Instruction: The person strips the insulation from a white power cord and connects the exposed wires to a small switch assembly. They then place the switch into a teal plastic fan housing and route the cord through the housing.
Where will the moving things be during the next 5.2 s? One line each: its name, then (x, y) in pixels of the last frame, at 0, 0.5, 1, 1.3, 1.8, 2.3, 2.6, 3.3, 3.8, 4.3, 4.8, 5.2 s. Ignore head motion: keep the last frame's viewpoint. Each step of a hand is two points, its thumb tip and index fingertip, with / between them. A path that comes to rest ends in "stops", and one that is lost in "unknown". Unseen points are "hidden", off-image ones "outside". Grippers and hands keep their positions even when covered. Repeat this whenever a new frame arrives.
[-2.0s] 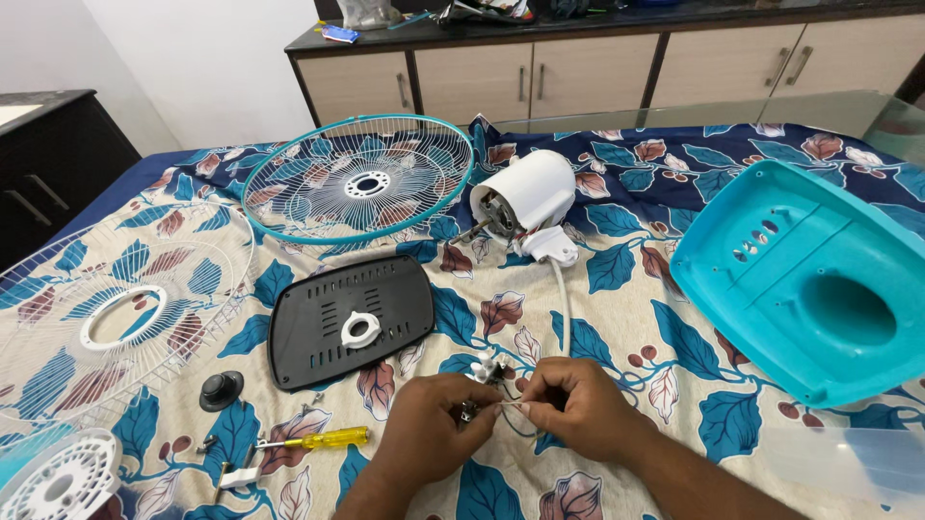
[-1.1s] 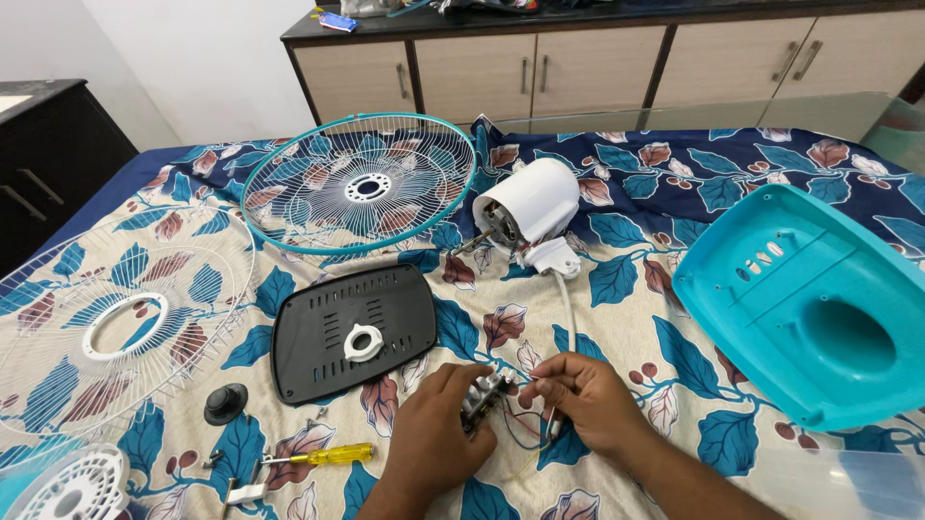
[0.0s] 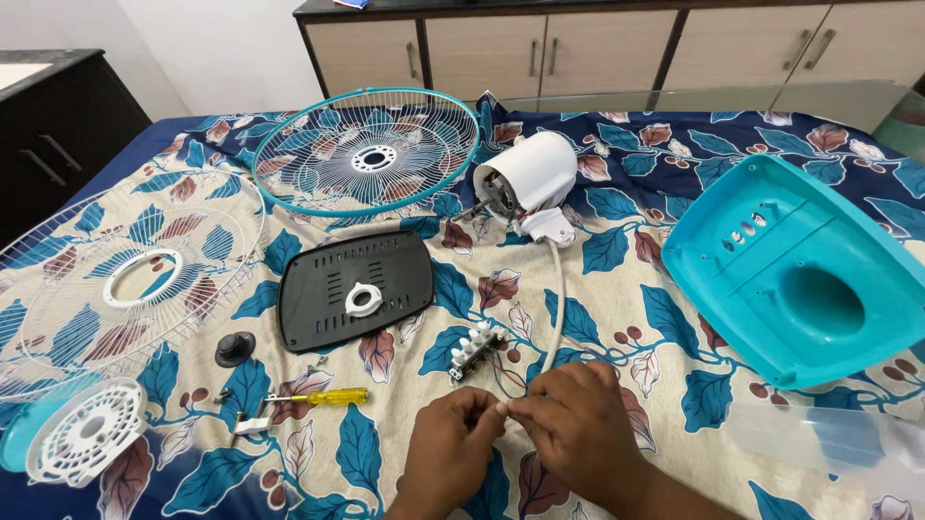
push-button switch assembly: (476, 352) (475, 348) (485, 351) (484, 356) (490, 359) (491, 360) (493, 355) (482, 316) stops
white power cord: (559, 311) (557, 308) (553, 304) (548, 302) (550, 299) (550, 299) (553, 297) (554, 286) stops
left hand: (500, 408)/(498, 421) (471, 382)/(459, 386) (473, 367)/(472, 362) (471, 366)/(479, 356) (474, 368)/(484, 362) (475, 365)/(485, 361) (476, 362)/(484, 357) (474, 327)/(471, 314) stops
right hand: (518, 415)/(514, 408) (529, 407)/(525, 392) (513, 401)/(511, 391) (515, 379)/(511, 370) (504, 374)/(508, 364) (504, 372)/(508, 362) (504, 365)/(508, 358) (498, 329)/(500, 321) (499, 333)/(501, 331) (497, 330)/(501, 328) stops

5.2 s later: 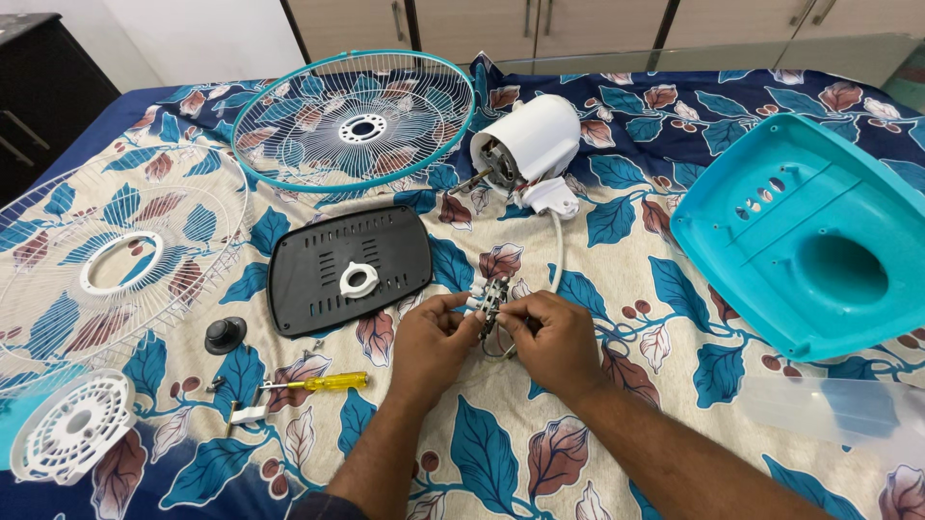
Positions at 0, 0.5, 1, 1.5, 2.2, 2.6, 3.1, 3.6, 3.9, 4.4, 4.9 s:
left hand: (481, 315)/(473, 300) (481, 316)/(473, 302) (478, 316)/(472, 302) (479, 319)/(477, 310) (475, 313)/(473, 303) (474, 314)/(473, 302) (476, 316)/(480, 302) (499, 329)/(491, 330) (494, 323)/(485, 334) (503, 332)/(495, 325) (483, 315)/(474, 343)
right hand: (500, 315)/(503, 307) (501, 318)/(494, 305) (501, 323)/(494, 310) (503, 325)/(507, 321) (515, 311)/(528, 300) (503, 383)/(494, 378) (513, 342)/(510, 340) (506, 346)/(506, 337) (507, 343)/(508, 345) (510, 339)/(511, 344) (509, 344)/(513, 338)

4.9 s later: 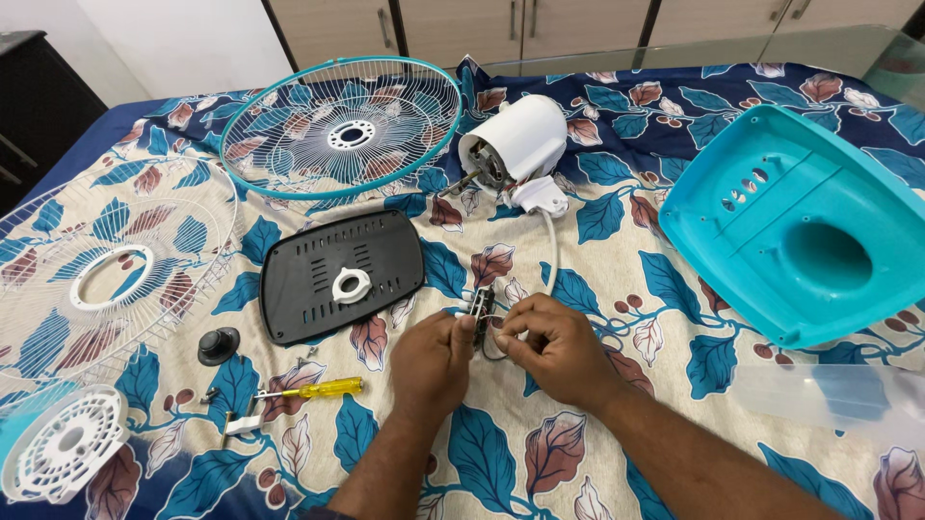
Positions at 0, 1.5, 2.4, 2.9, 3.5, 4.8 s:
left hand: (474, 316)/(467, 344) (495, 334)/(493, 329) (481, 325)/(487, 317) (483, 324)/(490, 317) (491, 335)/(493, 329) (480, 321)/(482, 313)

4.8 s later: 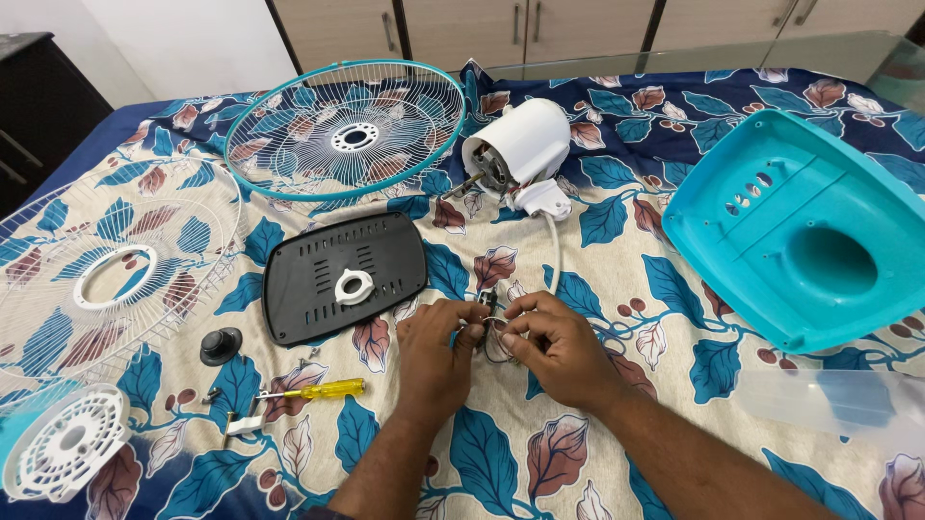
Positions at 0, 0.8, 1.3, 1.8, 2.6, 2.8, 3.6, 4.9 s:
push-button switch assembly: (486, 306) (477, 312) (487, 312) (497, 318) stops
left hand: (483, 323)/(485, 315) (493, 332)/(456, 296) (480, 341)/(465, 308) (491, 341)/(474, 313) (498, 342)/(476, 314) (501, 344)/(478, 313) (504, 349)/(479, 315) (502, 353)/(478, 315)

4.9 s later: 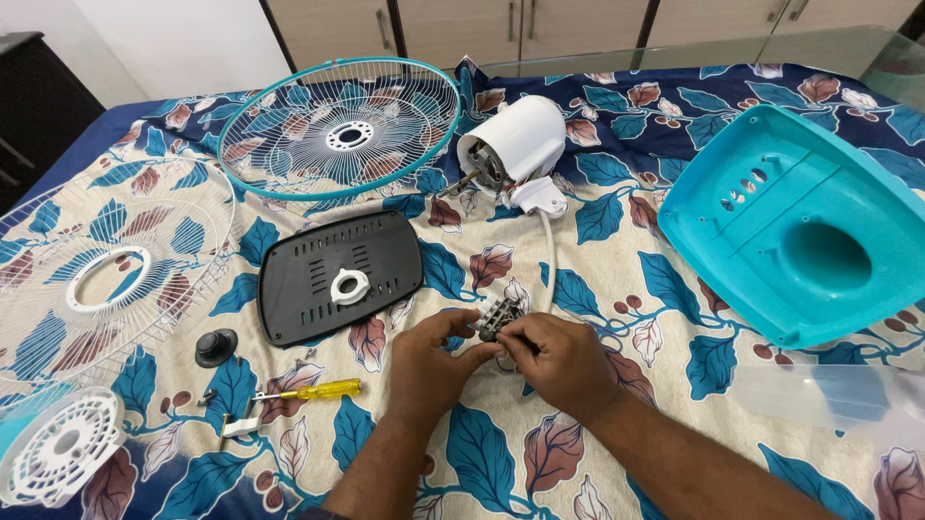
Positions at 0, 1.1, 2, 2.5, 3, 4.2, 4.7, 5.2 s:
push-button switch assembly: (499, 318) (499, 324) (481, 324) (451, 352) (451, 352) (436, 344) stops
teal plastic fan housing: (792, 227) (792, 227) (792, 227) (792, 227) (792, 227) (792, 227) (792, 227) (759, 271)
left hand: (499, 353)/(474, 315) (503, 363)/(478, 320) (488, 363)/(461, 315) (471, 405)/(425, 325) (472, 399)/(440, 323) (451, 377)/(427, 315) stops
right hand: (504, 342)/(505, 333) (507, 340)/(506, 337) (520, 335)/(530, 301) (537, 359)/(517, 337) (546, 351)/(537, 345) (703, 301)/(723, 273) (754, 314)/(800, 300) (843, 310)/(859, 291)

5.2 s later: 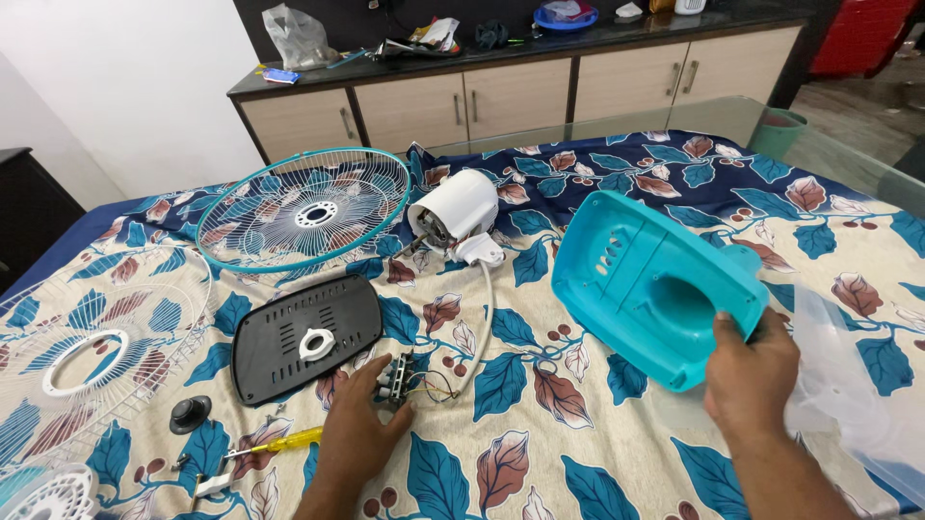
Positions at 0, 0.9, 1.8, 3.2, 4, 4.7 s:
push-button switch assembly: (395, 380) (396, 377) (392, 377) (398, 399) stops
teal plastic fan housing: (661, 289) (582, 305) (557, 300) (467, 317) (243, 311) (310, 303)
left hand: (410, 408)/(387, 353) (409, 408)/(385, 353) (404, 414)/(387, 352) (408, 392)/(358, 348) (203, 371)/(190, 360) (277, 349)/(233, 351)
right hand: (719, 313)/(729, 296) (658, 310)/(661, 289) (630, 296)/(630, 284) (549, 327)/(555, 304) (436, 404)/(437, 362) (435, 410)/(437, 394)

